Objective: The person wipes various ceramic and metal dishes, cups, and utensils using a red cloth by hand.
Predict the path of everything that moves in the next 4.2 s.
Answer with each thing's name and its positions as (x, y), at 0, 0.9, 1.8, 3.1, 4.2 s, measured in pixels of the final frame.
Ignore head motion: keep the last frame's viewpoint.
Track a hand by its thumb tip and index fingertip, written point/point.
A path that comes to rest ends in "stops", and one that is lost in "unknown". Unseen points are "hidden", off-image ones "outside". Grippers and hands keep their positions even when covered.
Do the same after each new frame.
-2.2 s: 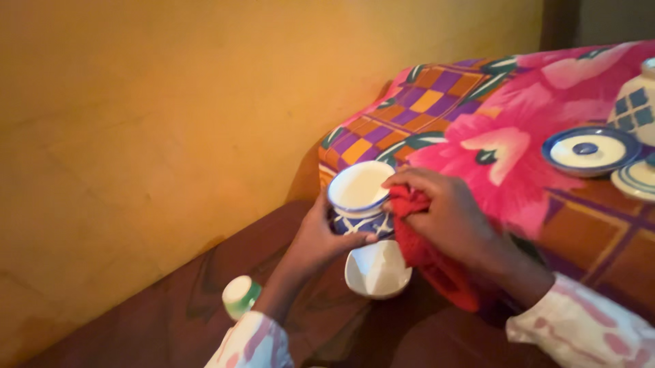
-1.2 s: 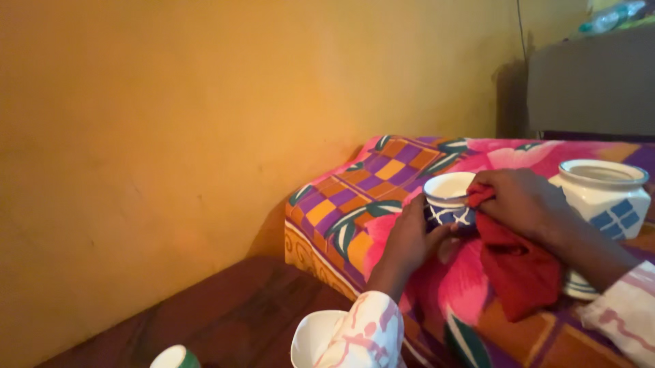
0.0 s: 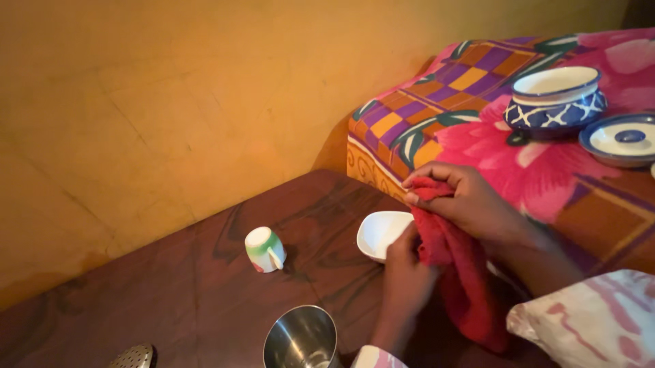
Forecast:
red cloth: (457, 264) (449, 315) (450, 315) outside (492, 90)
white bowl with pink flowers: (385, 235) (390, 240) (396, 213) (629, 49) (439, 73)
left hand: (440, 246)/(440, 223) (375, 250)/(345, 243) (369, 229)/(361, 224) (621, 68)/outside (441, 88)/(430, 61)
right hand: (408, 199)/(406, 191) (411, 239)/(421, 235) (427, 220)/(416, 212) outside (441, 69)/(462, 33)

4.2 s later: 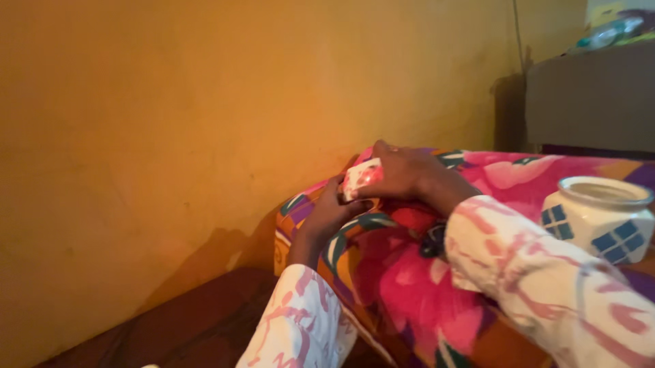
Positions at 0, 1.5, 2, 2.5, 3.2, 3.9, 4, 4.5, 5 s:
red cloth: (411, 217) (319, 350) outside outside outside outside outside (351, 343) (435, 333)
white bowl with pink flowers: (364, 180) (384, 228) stops
green and white teacup: outside outside outside outside outside outside outside (328, 270) (405, 260)
left hand: (364, 204)/(354, 174) (291, 294)/(327, 280) outside outside outside outside outside (294, 313)/(290, 275) (397, 286)/(383, 259)
right hand: (362, 193)/(381, 157) (259, 269)/(270, 255) outside outside outside outside outside (329, 301)/(345, 303) (419, 283)/(429, 283)

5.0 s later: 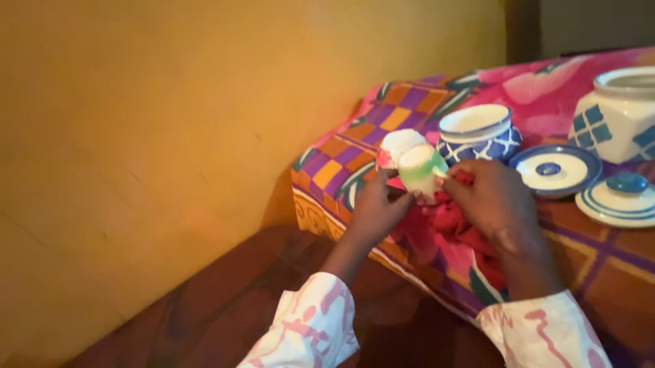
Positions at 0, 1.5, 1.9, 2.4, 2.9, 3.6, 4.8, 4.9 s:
red cloth: (458, 225) (442, 211) (438, 223) hidden hidden (438, 236) outside outside
blue and white patterned ceramic pot: (478, 135) (478, 135) (478, 135) (498, 126) (488, 119) (480, 117) stops
green and white teacup: (423, 172) (438, 151) (444, 158) stops
left hand: (417, 192)/(401, 173) (423, 186)/(406, 167) (417, 141)/(410, 130) (519, 109)/(485, 100) (496, 115)/(466, 107) (448, 177)/(429, 159) outside outside
right hand: (437, 184)/(447, 183) (437, 175)/(460, 151) (438, 173)/(444, 169) (437, 187)/(443, 181) (434, 187)/(448, 178) (438, 198)/(441, 195) outside outside

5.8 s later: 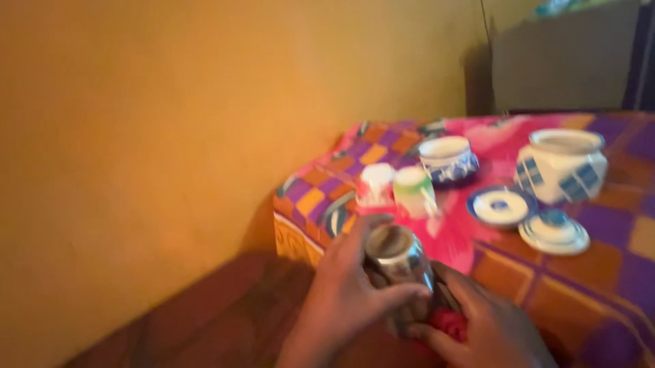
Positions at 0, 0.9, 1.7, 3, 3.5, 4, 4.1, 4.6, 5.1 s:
red cloth: (448, 327) (444, 258) (444, 258) outside outside hidden hidden hidden hidden
steel tumbler: (400, 268) (439, 186) (460, 203) stops
left hand: (426, 301)/(392, 229) (445, 195)/(419, 164) (435, 238)/(421, 219) outside unknown
right hand: (425, 338)/(435, 267) (442, 227)/(460, 186) (441, 226)/(485, 179) outside unknown

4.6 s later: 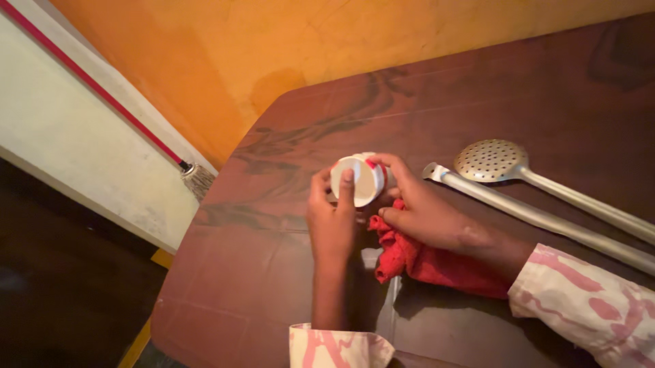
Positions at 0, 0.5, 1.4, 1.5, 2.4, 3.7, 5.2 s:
red cloth: (425, 258) (502, 254) hidden hidden hidden hidden outside
red and white cup: (357, 180) (408, 155) hidden hidden hidden hidden hidden
left hand: (346, 175)/(343, 176) (376, 176)/(366, 165) unknown
right hand: (382, 211)/(371, 161) (446, 209)/(418, 169) unknown

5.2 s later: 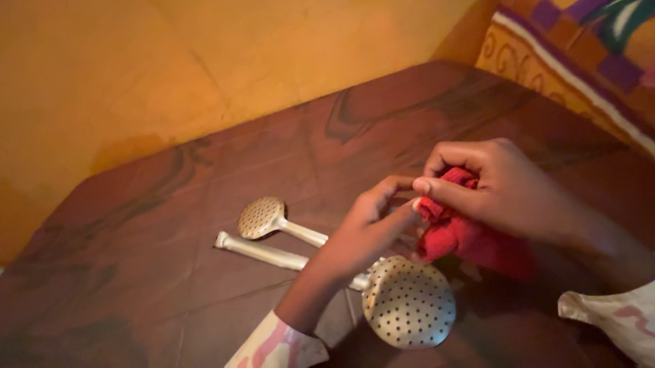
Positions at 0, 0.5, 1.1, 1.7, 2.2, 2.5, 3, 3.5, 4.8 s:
red cloth: (466, 233) (435, 291) (436, 291) (469, 243) (488, 201) (559, 121) (509, 97) (557, 51) (414, 164)
large perforated metal skimmer: (356, 280) (358, 280) (349, 289) (325, 222) (401, 159) (486, 79) outside outside outside
left hand: (416, 200)/(425, 188) (352, 300)/(354, 264) (338, 300)/(343, 279) (321, 232)/(323, 224) (355, 218)/(339, 211) (363, 207)/(350, 201) (500, 60)/(504, 72) outside/(562, 24) (400, 119)/(398, 121)
right hand: (424, 186)/(430, 189) (390, 269)/(392, 256) (392, 261)/(392, 245) (444, 188)/(437, 175) (484, 125)/(479, 160) (604, 10)/(582, 6) (529, 28)/(518, 33) (595, 3)/(576, 5) (398, 133)/(399, 134)

